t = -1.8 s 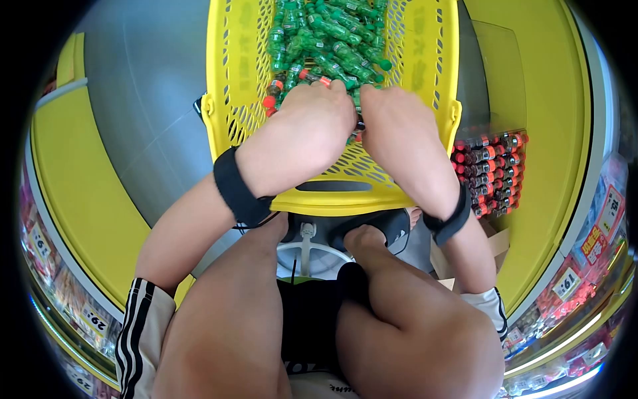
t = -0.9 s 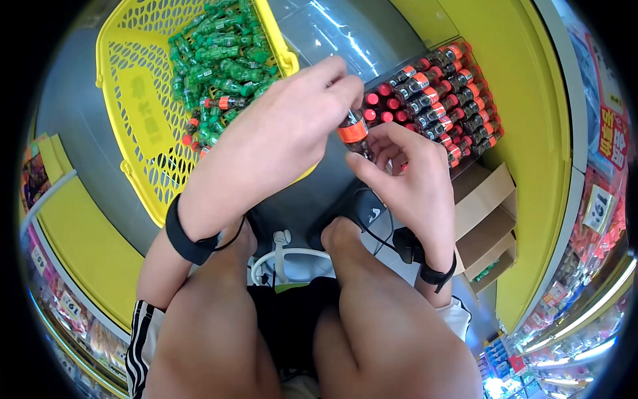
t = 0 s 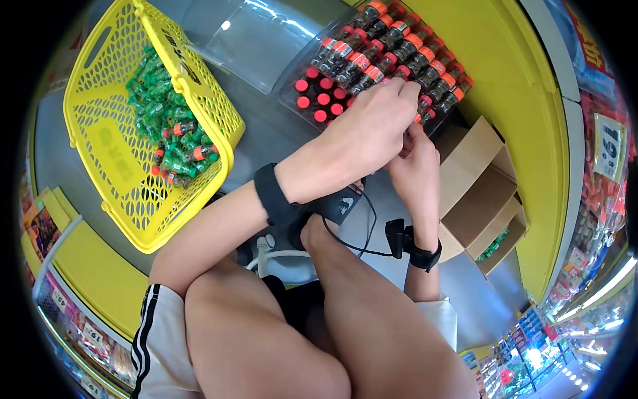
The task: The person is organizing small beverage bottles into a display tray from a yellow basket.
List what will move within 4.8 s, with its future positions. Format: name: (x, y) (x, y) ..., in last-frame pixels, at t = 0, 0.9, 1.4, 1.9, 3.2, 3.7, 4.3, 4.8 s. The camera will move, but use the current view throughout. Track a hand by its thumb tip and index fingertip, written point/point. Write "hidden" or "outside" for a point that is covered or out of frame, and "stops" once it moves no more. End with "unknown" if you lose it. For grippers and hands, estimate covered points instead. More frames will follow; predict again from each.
left hand: (402, 121)/(416, 90) (364, 109)/(389, 73) (367, 111)/(389, 68) (371, 111)/(396, 70) (189, 147)/(182, 127) (156, 156)/(148, 144) (179, 167)/(175, 161) (184, 172)/(195, 154)
right hand: (380, 141)/(390, 129) (384, 130)/(418, 97) (393, 139)/(421, 94) (393, 137)/(418, 93) (225, 146)/(194, 126) (164, 148)/(158, 142) (198, 152)/(193, 134) (214, 155)/(213, 142)

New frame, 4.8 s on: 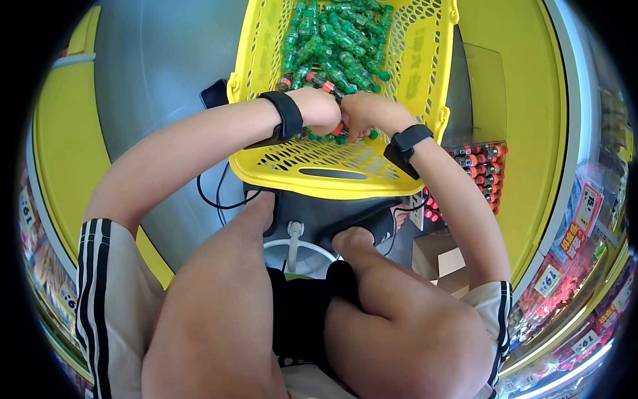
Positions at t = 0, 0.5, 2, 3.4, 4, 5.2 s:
mini cola bottle with red cap: (337, 129) (336, 137) (399, 158) (477, 163) (475, 154) (480, 158)
left hand: (306, 124)/(317, 115) (306, 129)/(312, 121) (381, 148)/(388, 129) (457, 179)/(471, 163) (454, 180)/(472, 159) (462, 178)/(485, 162)
right hand: (352, 141)/(355, 129) (353, 150)/(356, 142) (408, 186)/(420, 168) (493, 155)/(487, 151) (478, 149)/(483, 147) (487, 199)/(492, 195)

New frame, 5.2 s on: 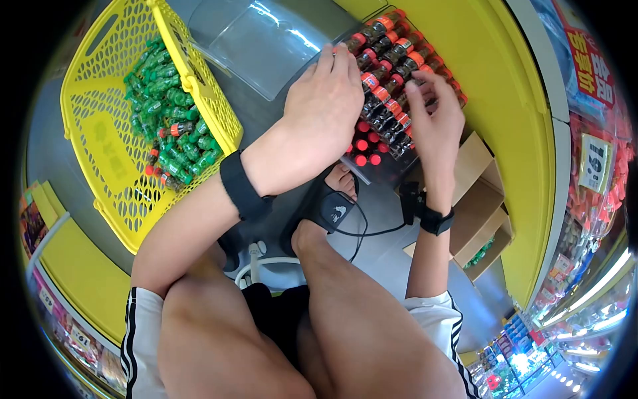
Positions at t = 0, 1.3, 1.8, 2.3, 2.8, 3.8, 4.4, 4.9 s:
mini cola bottle with red cap: (346, 50) (334, 58) stops
left hand: (338, 94)/(346, 48) (357, 117)/(370, 66) (346, 114)/(360, 75) (243, 111)/(236, 79) (147, 132)/(141, 92) (158, 143)/(162, 139) (173, 136)/(174, 132) (149, 146)/(153, 139)
right hand: (405, 89)/(415, 78) (374, 124)/(392, 90) (365, 128)/(383, 81) (273, 125)/(263, 82) (162, 140)/(142, 120) (179, 134)/(181, 115) (191, 132)/(193, 124) (175, 126)/(172, 120)

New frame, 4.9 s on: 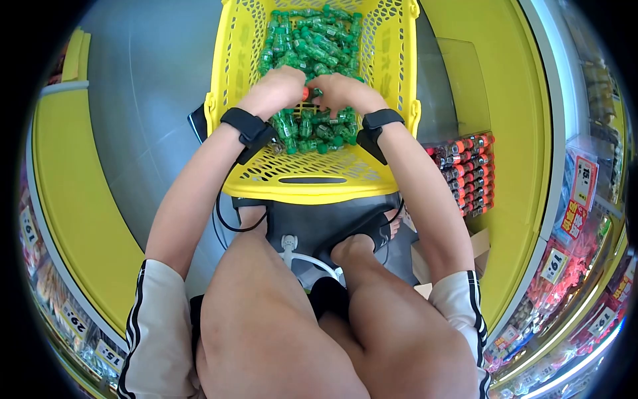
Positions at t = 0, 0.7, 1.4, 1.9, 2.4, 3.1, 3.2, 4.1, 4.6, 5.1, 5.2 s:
mini cola bottle with red cap: (309, 93) (351, 90) (434, 150) (453, 183) (479, 203) (464, 222) (464, 222) (461, 222) (461, 220) (463, 220) hidden
left hand: (282, 94)/(285, 89) (334, 73)/(337, 71) (440, 126)/(445, 125) (461, 172)/(469, 169) (477, 206)/(482, 193) (414, 224)/(463, 210) (415, 224)/(463, 210) (424, 213)/(467, 208) (436, 207)/(468, 193) (455, 205)/(475, 174) (461, 193)/(472, 154)
right hand: (316, 99)/(308, 89) (356, 101)/(367, 93) (414, 170)/(423, 160) (437, 192)/(458, 167) (460, 207)/(483, 194) (459, 219)/(476, 215) (457, 219)/(475, 215) (458, 218)/(474, 216) (457, 217)/(473, 216) (462, 212)/(480, 210) (460, 205)/(482, 200)

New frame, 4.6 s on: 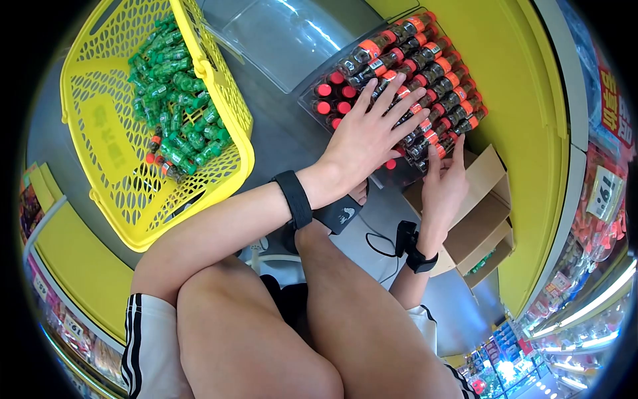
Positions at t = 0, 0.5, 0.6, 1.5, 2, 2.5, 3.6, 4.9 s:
left hand: (389, 148)/(425, 109) (411, 136)/(416, 77) (409, 114)/(391, 50) (393, 98)/(381, 47) (396, 98)/(390, 46) (400, 104)/(400, 56) (382, 123)/(365, 102) (375, 143)/(364, 128)
right hand: (431, 148)/(459, 137) (431, 141)/(462, 127) (420, 132)/(455, 111) (405, 122)/(437, 99) (404, 122)/(437, 99) unknown

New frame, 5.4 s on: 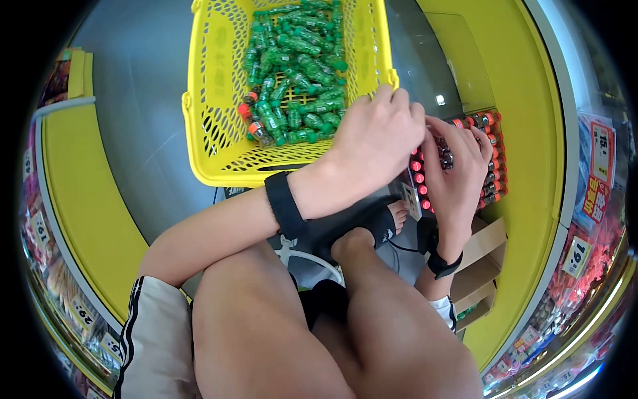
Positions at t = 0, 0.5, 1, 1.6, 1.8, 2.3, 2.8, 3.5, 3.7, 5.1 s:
mini cola bottle with red cap: (249, 100) (249, 100) hidden hidden hidden hidden hidden (300, 83) (312, 79) (449, 169)
left hand: (398, 129)/(397, 115) (306, 89)/(288, 88) (273, 91)/(269, 95) (262, 101)/(262, 106) (263, 106)/(263, 110) (268, 120)/(267, 118) (256, 120)/(263, 117) (264, 108)/(270, 107) (278, 97)/(285, 90) (429, 143)/(439, 136)
right hand: (425, 129)/(427, 118) (315, 78)/(322, 68) (281, 72)/(280, 68) (267, 91)/(250, 87) (265, 86)/(249, 86) (267, 88)/(253, 90) (267, 92)/(250, 92) (311, 89)/(303, 77) (322, 84)/(320, 69) (442, 190)/(454, 170)

